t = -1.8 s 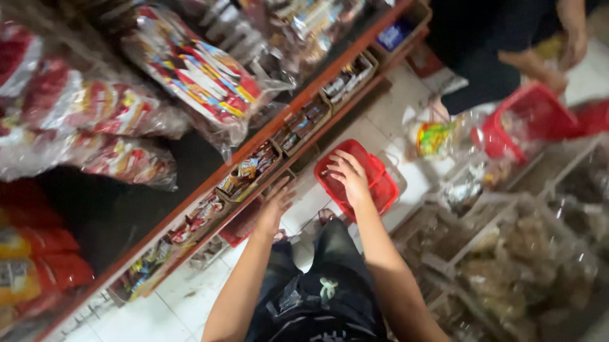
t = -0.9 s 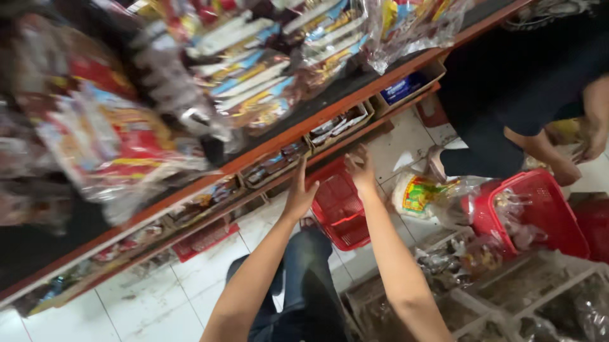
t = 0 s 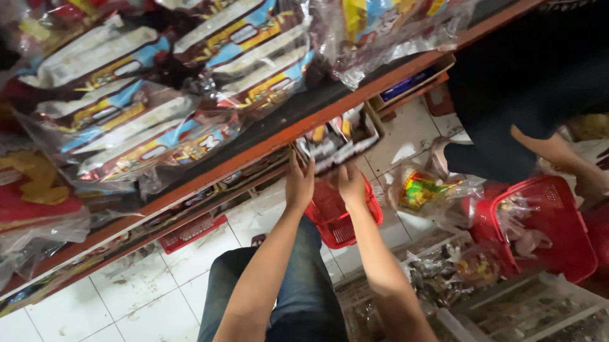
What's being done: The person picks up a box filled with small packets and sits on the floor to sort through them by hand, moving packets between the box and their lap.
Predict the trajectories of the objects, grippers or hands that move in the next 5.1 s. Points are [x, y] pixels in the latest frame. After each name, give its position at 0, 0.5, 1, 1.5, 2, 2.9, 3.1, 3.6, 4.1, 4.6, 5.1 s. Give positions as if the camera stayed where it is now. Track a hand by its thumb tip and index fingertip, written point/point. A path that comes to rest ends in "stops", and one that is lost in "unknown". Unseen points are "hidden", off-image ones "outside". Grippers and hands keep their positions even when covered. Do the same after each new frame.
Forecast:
cardboard box of Superco packets: [338, 139] [323, 150] [326, 158] [335, 158] [327, 155] [314, 141] [294, 133] [252, 147] [221, 165] [199, 167] [184, 206]
single Superco cracker packet: hidden hidden hidden hidden hidden hidden hidden [175, 147] [128, 189] [101, 199] [84, 249]
left hand: [311, 163]/[294, 151] [299, 185]/[294, 171] [290, 183]/[287, 181] [292, 191]/[289, 179] [289, 194]/[287, 181] [299, 189]/[293, 181] [294, 185]/[285, 179] [287, 193]/[281, 192] [270, 206]/[265, 206] [254, 209]/[251, 210] [252, 238]/[234, 246]
right hand: [343, 165]/[340, 166] [368, 141]/[381, 132] [364, 176]/[367, 178] [374, 183]/[375, 182] [370, 174]/[371, 171] [359, 136]/[358, 133] [338, 115]/[341, 118] [287, 107]/[286, 106] [243, 113]/[238, 112] [217, 112]/[214, 111] [205, 139]/[198, 138]

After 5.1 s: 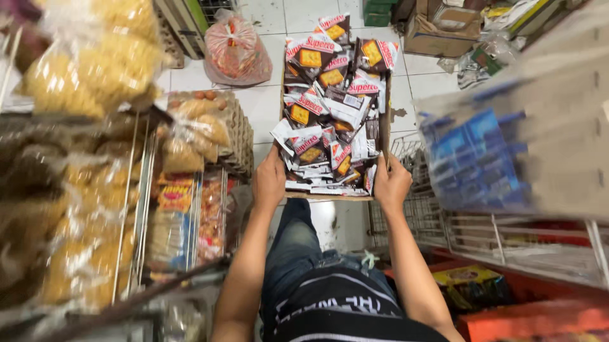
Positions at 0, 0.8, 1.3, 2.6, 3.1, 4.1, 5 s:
cardboard box of Superco packets: [334, 119] [251, 45] [200, 18] outside outside outside outside
single Superco cracker packet: [334, 29] outside outside outside outside outside outside
left hand: [276, 160]/[277, 141] [202, 74]/[205, 61] [164, 52]/[163, 36] outside outside outside outside
right hand: [383, 159]/[386, 153] [284, 80]/[289, 82] [239, 46]/[243, 47] outside outside outside outside

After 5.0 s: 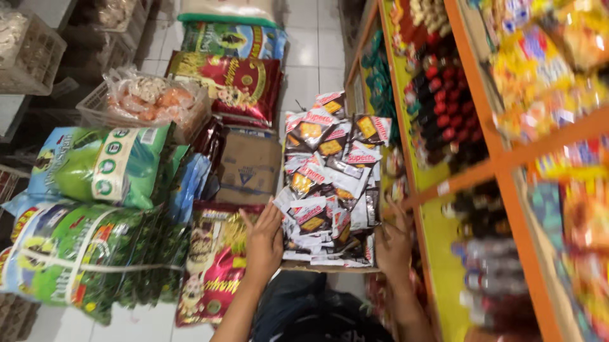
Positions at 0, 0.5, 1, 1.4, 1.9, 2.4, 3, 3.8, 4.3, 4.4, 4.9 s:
cardboard box of Superco packets: [332, 190] [307, 77] [305, 5] outside outside outside [249, 31] [242, 21] [247, 30] [246, 29] [246, 24]
single Superco cracker packet: [331, 105] outside outside outside outside outside [213, 15] [208, 15] [211, 22] [205, 11] [223, 13]
left hand: [276, 229]/[283, 205] [268, 94]/[270, 74] [273, 10]/outside outside outside outside [252, 36]/[244, 33] [228, 15]/[217, 12] [236, 24]/[226, 17] [235, 24]/[225, 16] [230, 22]/[225, 23]
right hand: [380, 225]/[376, 219] [349, 85]/[346, 82] [340, 2]/[336, 1] outside outside outside [261, 6]/[259, 7] [214, 12]/[204, 4] [214, 25]/[205, 18] [209, 15]/[206, 9] outside

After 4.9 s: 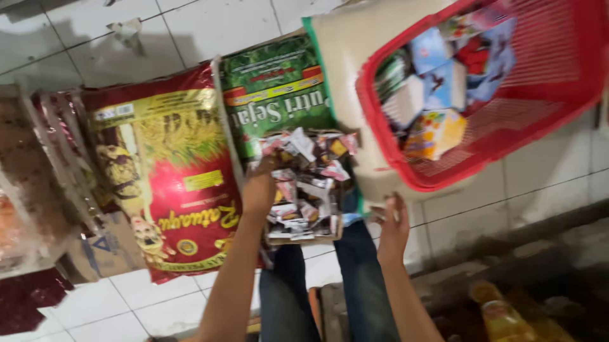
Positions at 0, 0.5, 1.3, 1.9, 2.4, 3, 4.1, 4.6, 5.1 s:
cardboard box of Superco packets: [304, 187] [308, 195] [308, 195] [308, 195] [305, 185] [301, 182] [345, 184] [427, 126] [426, 122]
red plastic basket with small cartons: [476, 85] [450, 70] [229, 136] [122, 188] [101, 193] stops
single Superco cracker packet: [302, 144] [302, 144] [302, 144] [302, 144] [302, 144] [302, 144] [335, 131] [421, 67] [420, 66]
left hand: [270, 177]/[273, 162] [394, 131]/[371, 117] [189, 309]/[174, 303] [158, 313]/[119, 302] [261, 197]/[257, 188] [265, 188]/[261, 182] [303, 201]/[304, 195] [385, 150]/[385, 148] [386, 146]/[384, 144]
right hand: [393, 199]/[395, 188] [450, 164]/[468, 149] [263, 255]/[255, 210] [219, 215]/[229, 186] [354, 195]/[371, 178] [331, 167]/[333, 159] [397, 197]/[399, 174] [490, 126]/[492, 104] [494, 127]/[494, 101]

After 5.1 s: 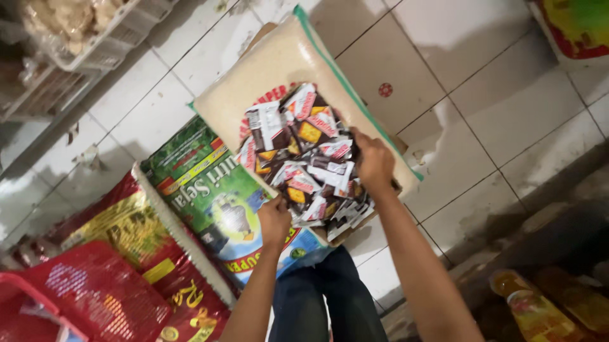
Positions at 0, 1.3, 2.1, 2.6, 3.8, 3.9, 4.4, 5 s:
cardboard box of Superco packets: [309, 163] [314, 178] [320, 183] [318, 175] [280, 195] stops
single Superco cracker packet: [265, 124] [283, 119] hidden hidden hidden hidden hidden hidden
left hand: [282, 199]/[282, 196] [282, 198]/[278, 199] [320, 156]/[323, 135] [310, 150]/[315, 129] [267, 166]/[275, 148] [265, 167]/[274, 149] [266, 172]/[275, 159] [268, 176]/[277, 161]
right hand: [366, 149]/[352, 127] [382, 187]/[391, 176] [371, 213]/[393, 210] [374, 218]/[385, 212] [270, 186]/[304, 171] [282, 186]/[310, 177] [266, 206]/[313, 198] [279, 191]/[331, 184]

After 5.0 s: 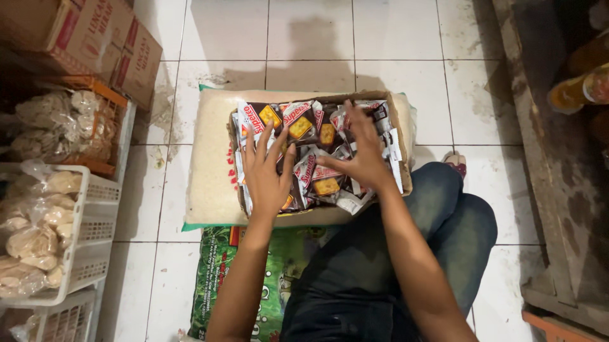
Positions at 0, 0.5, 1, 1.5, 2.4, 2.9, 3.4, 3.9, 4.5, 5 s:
bunch of Superco packets: [309, 133] [303, 123] [307, 124] [418, 132] [446, 239] [438, 247] stops
small handful of Superco packets: hidden hidden hidden hidden [323, 171] [323, 171] [323, 171] [320, 167] [329, 163] [345, 159]
left hand: [293, 149]/[286, 130] [283, 138]/[264, 118] [306, 128]/[276, 98] [401, 144]/[397, 118] [431, 237]/[429, 210] [329, 192]/[328, 175] [318, 183]/[305, 158] [317, 174]/[289, 145] [335, 176]/[321, 157] [353, 179]/[343, 161]
right hand: [317, 163]/[346, 102] [331, 120]/[350, 102] [310, 138]/[328, 103] [409, 161]/[455, 120] [438, 243]/[496, 232] [441, 237]/[500, 218] [444, 228]/[500, 209] [330, 221]/[334, 158] [338, 203]/[331, 150] [361, 188]/[351, 143]

